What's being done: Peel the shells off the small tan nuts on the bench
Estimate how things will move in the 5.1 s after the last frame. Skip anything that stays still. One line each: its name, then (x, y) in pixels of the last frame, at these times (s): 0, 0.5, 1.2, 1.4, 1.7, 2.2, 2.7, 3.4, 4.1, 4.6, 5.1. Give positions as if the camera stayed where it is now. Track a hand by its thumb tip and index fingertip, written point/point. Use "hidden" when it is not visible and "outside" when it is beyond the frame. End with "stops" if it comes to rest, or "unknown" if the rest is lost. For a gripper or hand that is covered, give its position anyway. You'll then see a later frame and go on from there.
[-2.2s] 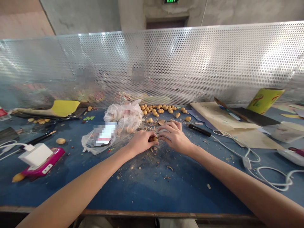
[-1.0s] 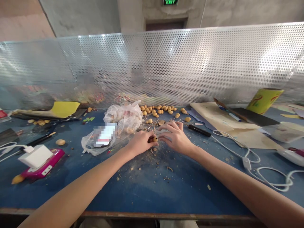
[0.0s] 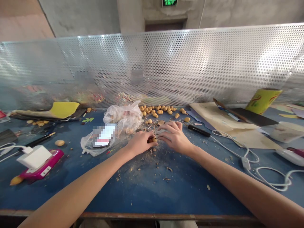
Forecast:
right hand: (160, 137)/(158, 137) (160, 137)/(158, 139) (161, 135)/(160, 136) (160, 136)/(159, 137) (161, 140)/(159, 140) (163, 141)/(157, 143) (164, 141)/(159, 144) (163, 141)/(160, 144) (164, 142)/(160, 145) stops

